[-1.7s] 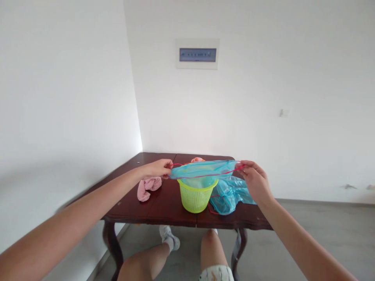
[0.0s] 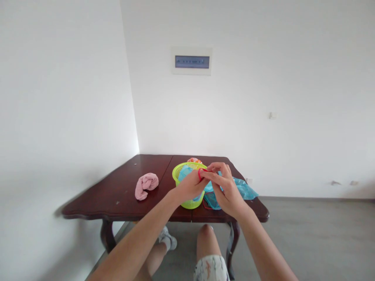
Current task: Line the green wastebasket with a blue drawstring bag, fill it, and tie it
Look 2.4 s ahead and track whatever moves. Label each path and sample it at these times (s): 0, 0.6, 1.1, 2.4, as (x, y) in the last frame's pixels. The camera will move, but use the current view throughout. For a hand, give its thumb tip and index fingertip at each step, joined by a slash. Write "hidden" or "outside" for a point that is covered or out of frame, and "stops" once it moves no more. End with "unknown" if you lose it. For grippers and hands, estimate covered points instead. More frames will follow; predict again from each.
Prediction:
blue drawstring bag: (189, 176) (202, 188) (200, 183) (192, 190)
left hand: (215, 177)/(210, 182) (196, 164)/(203, 173) (196, 178)/(198, 181) (196, 211)/(197, 213)
right hand: (213, 179)/(198, 172) (210, 173)/(211, 180) (203, 189)/(202, 179) (192, 198)/(197, 203)

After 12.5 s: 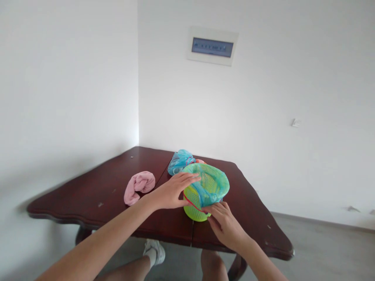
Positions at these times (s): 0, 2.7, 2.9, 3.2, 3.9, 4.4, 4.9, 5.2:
blue drawstring bag: (207, 186) (203, 192) (203, 193) (203, 193) (203, 193) (201, 190) stops
crumpled white and orange plastic bag: (200, 162) (213, 167) (232, 164) (218, 155) (194, 189) stops
left hand: (191, 201)/(201, 182) (198, 208)/(187, 199) (195, 208)/(195, 188) (190, 203)/(188, 187) (181, 209)/(172, 182) (182, 212)/(190, 207) (193, 202)/(191, 206) (195, 184)/(189, 189)
right hand: (211, 217)/(200, 210) (216, 169)/(217, 170) (234, 166)/(238, 167) (227, 157)/(229, 149) (217, 172)/(214, 176) (217, 211)/(214, 207) (216, 206)/(217, 210) (215, 192)/(221, 200)

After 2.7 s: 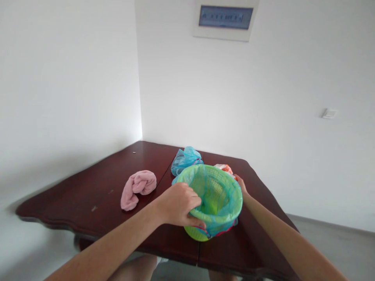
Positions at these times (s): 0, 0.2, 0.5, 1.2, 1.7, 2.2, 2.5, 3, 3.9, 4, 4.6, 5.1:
blue drawstring bag: (211, 198) (212, 200) (212, 200) (212, 200) (209, 196) (208, 196) (209, 194) (205, 174) (218, 200) (223, 200) (219, 199) (218, 188)
crumpled white and orange plastic bag: (224, 169) (250, 167) (236, 159) (201, 208) (201, 208) (201, 208) (202, 204) (203, 199) outside outside hidden hidden
left hand: (206, 228)/(192, 213) (202, 229)/(202, 200) (195, 221)/(193, 198) (184, 225)/(172, 190) (185, 229)/(195, 224) (200, 224)/(197, 227) (203, 197)/(195, 202) (194, 156)/(187, 154) (162, 133)/(160, 164) (145, 145)/(150, 169) (122, 165)/(145, 182) (141, 156)/(160, 150)
right hand: (227, 171)/(229, 173) (252, 170)/(257, 171) (247, 160)/(250, 150) (233, 182)/(228, 186) (230, 229)/(227, 224) (231, 228)/(232, 234) (230, 208)/(238, 219) (241, 158)/(239, 162) (341, 200)/(334, 204) outside (374, 215)/(329, 170) (311, 187)/(322, 158)

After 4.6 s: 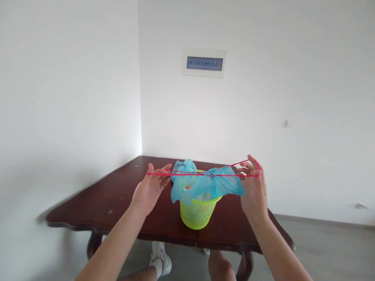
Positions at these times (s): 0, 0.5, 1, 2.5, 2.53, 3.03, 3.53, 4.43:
blue drawstring bag: (206, 186) (206, 179) (206, 194) (195, 210) (195, 210) (204, 223) (197, 220) (207, 198)
left hand: (152, 163)/(162, 173) (160, 158)/(169, 155) (174, 159)/(173, 150) (185, 166)/(183, 181) (187, 167)/(184, 182) (214, 206)/(205, 207) unknown
right hand: (256, 170)/(249, 156) (239, 164)/(250, 152) (231, 165)/(245, 150) (204, 180)/(209, 170) (207, 180)/(211, 170) (202, 188)/(198, 196) (202, 191)/(202, 198) (221, 205)/(218, 190)

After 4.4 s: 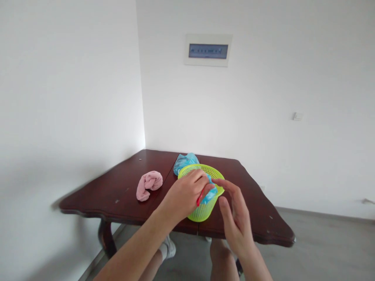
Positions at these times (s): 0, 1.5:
blue drawstring bag: (208, 193) (198, 203)
left hand: (213, 185)/(209, 193) (194, 184)/(203, 195)
right hand: (222, 200)/(219, 185) (208, 211)/(208, 206)

